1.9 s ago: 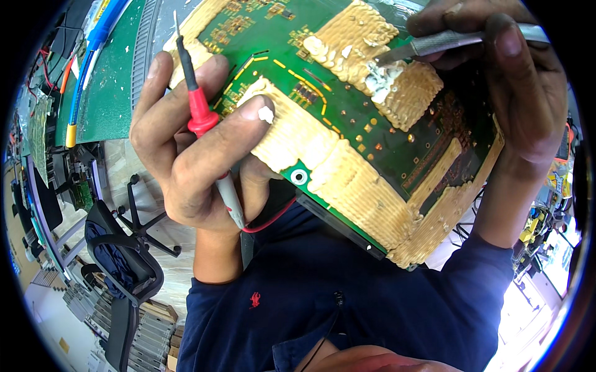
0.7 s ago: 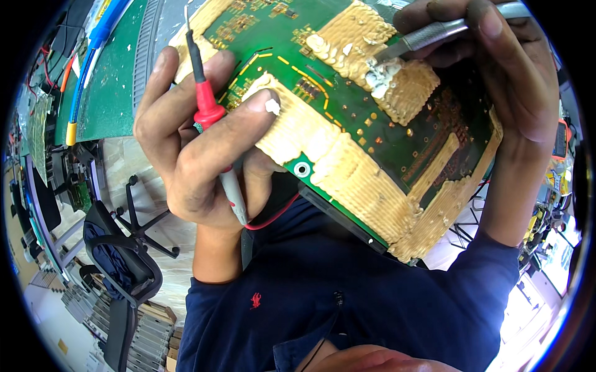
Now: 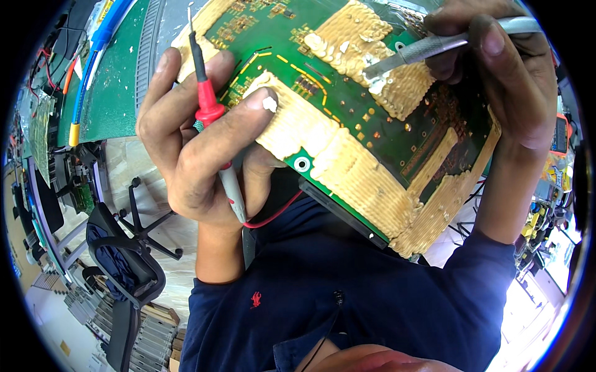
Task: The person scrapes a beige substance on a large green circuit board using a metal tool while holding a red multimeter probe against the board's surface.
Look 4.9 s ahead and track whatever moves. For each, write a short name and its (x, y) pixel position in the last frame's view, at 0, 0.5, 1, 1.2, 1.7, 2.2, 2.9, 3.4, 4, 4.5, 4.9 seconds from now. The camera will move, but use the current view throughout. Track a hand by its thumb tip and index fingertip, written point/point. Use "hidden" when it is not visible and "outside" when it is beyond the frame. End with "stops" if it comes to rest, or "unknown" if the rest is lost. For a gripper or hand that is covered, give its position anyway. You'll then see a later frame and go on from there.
metal craft knife: (449, 43) (449, 36) (462, 27) (461, 32) (466, 50) (459, 34) (458, 29) (465, 21) (459, 24) (452, 44) (453, 38)
right hand: (479, 29)/(447, 17) (489, 31)/(451, 18) (496, 30)/(456, 16) (497, 28)/(461, 17) (501, 22)/(462, 18) (502, 0)/(464, 9) unknown

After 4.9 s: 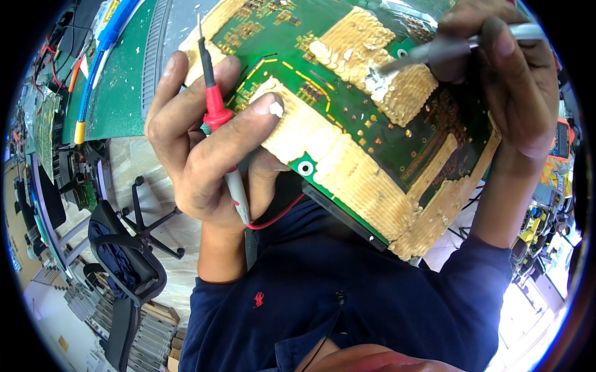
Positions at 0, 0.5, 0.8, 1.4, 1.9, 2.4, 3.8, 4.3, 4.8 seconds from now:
large green circuit board: (354, 86) (356, 84) (358, 87) (415, 54) (461, 54) hidden hidden hidden hidden
metal craft knife: (458, 46) (462, 42) (468, 47) (461, 189) (499, 258) hidden hidden hidden hidden
red multimeter probe: (219, 123) (219, 119) (222, 121) (156, 107) (142, 99) hidden hidden hidden (375, 38)
left hand: (276, 134)/(261, 108) (278, 134)/(262, 104) (281, 137)/(264, 108) (294, 127)/(140, 37) (310, 100)/(120, 7) unknown
right hand: (505, 31)/(458, 19) (502, 19)/(460, 25) (499, 28)/(461, 23) (392, 249)/(412, 201) (424, 225)/(478, 227) unknown

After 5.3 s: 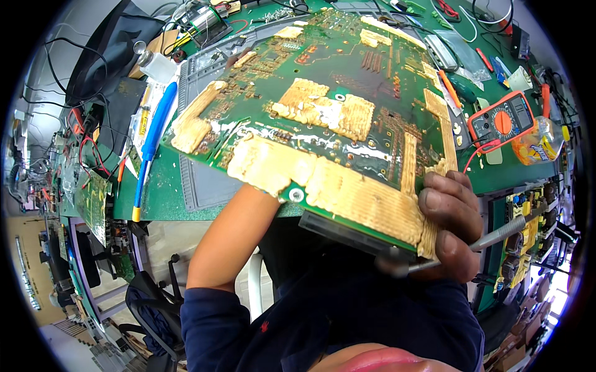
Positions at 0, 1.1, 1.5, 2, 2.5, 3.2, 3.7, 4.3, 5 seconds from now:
large green circuit board: (335, 107) (335, 113) (338, 114) (341, 92) (363, 19) outside outside (313, 89) (315, 125)
metal craft knife: (480, 245) (491, 228) (489, 229) (449, 255) (543, 198) (557, 182) (537, 192) (452, 240) (441, 247)
red multimeter probe: hidden hidden hidden hidden (272, 88) (352, 137) (329, 167) (277, 161) (270, 187)
left hand: (337, 139)/(288, 83) (331, 137)/(256, 72) (337, 129)/(253, 64) (349, 106)/(237, 48) (343, 83)/(218, 41) (363, 135)/(356, 106) (333, 142)/(337, 117) (293, 123)/(310, 113) (291, 172)/(297, 145)
right hand: (370, 250)/(450, 242) (431, 257)/(446, 247) (429, 258)/(445, 248) (441, 260)/(512, 184) (569, 144)/(557, 89) unknown

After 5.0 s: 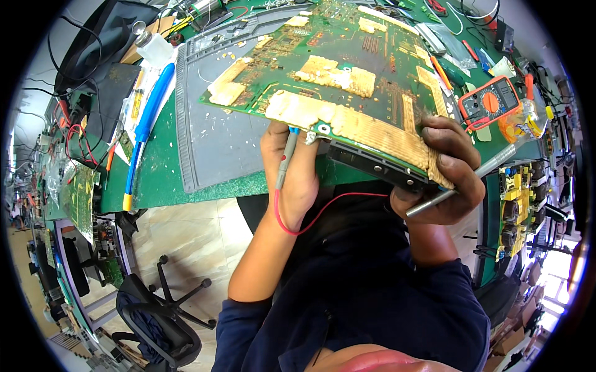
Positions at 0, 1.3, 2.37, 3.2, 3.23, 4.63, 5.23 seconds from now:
large green circuit board: (345, 79) (348, 64) (351, 66) (364, 52) (361, 57) (345, 80) (364, 53)
metal craft knife: (470, 177) (481, 167) (482, 169) (477, 171) (474, 175) (458, 184) (470, 188)
red multimeter probe: (289, 149) (307, 146) (314, 144) (328, 136) (327, 140) (306, 167) (336, 162)
left hand: (313, 130)/(316, 108) (347, 111)/(318, 96) (337, 116)/(321, 98) (365, 102)/(337, 79) (367, 107)/(336, 84) (339, 130)/(327, 105) (348, 123)/(346, 94)
right hand: (391, 199)/(451, 159) (427, 166)/(481, 134) (416, 179)/(475, 138) (462, 159)/(500, 122) (455, 165)/(497, 125) (425, 182)/(472, 147) (468, 165)/(495, 122)

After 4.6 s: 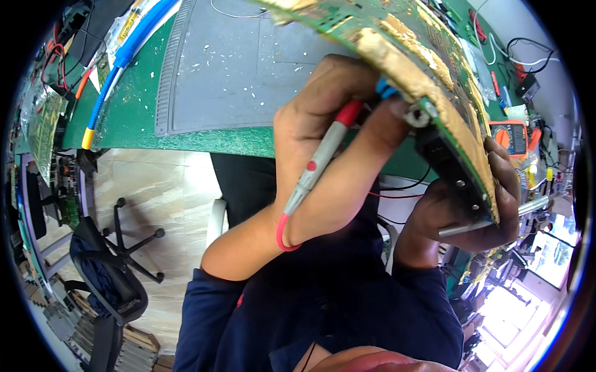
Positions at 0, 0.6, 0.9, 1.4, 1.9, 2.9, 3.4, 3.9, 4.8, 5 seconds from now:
large green circuit board: (419, 60) (458, 45) (468, 49) (444, 41) (451, 46) (392, 57) (375, 73) (377, 70) (399, 62) (386, 71)
metal craft knife: (489, 221) (494, 227) (496, 228) (480, 227) (484, 232) (474, 217) (474, 217) (473, 219) (483, 219) (476, 219)
red multimeter probe: (331, 142) (370, 149) (393, 142) (374, 152) (369, 121) (317, 146) (301, 155) (292, 150) (329, 127) (314, 140)
left hand: (391, 112)/(382, 78) (418, 112)/(421, 77) (414, 113)/(399, 71) (401, 110)/(390, 81) (398, 85)/(373, 58) (359, 110)/(357, 95) (338, 135)/(337, 117) (331, 125)/(323, 93) (357, 101)/(353, 75) (345, 117)/(345, 94)
right hand: (461, 207)/(510, 190) (512, 212)/(533, 176) (520, 224)/(540, 180) (489, 213)/(523, 187) (507, 212)/(527, 184) (428, 202)/(486, 194) (380, 196)/(452, 200) (394, 201)/(461, 199) (441, 211)/(489, 191) (406, 197)/(465, 201)

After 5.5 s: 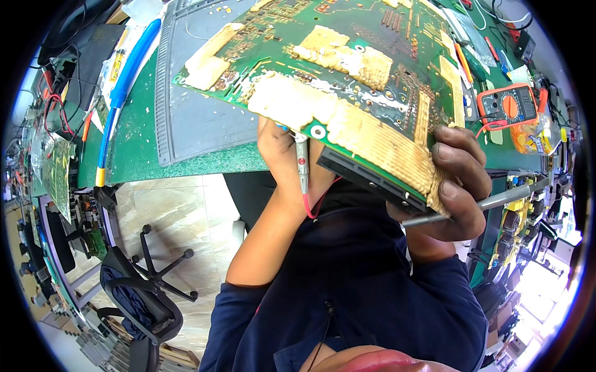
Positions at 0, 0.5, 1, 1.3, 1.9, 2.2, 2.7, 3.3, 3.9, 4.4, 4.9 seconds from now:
large green circuit board: (349, 63) (459, 28) hidden hidden (331, 75) (334, 86) (335, 90) (331, 100) stops
metal craft knife: (482, 205) (532, 202) hidden hidden (462, 211) (462, 208) (463, 192) (457, 187) (458, 185) (503, 138) (408, 118)
red multimeter probe: (302, 156) (320, 137) (324, 134) (328, 134) (245, 169) (249, 183) (246, 194) hidden hidden (243, 196) (240, 205)
left hand: (334, 120)/(321, 103) (359, 107)/(345, 74) (364, 114)/(350, 82) (359, 116)/(347, 80) (262, 120)/(267, 90) (260, 139)/(254, 109) (230, 151)/(256, 107) unknown
right hand: (386, 204)/(455, 187) (546, 178)/(563, 141) unknown

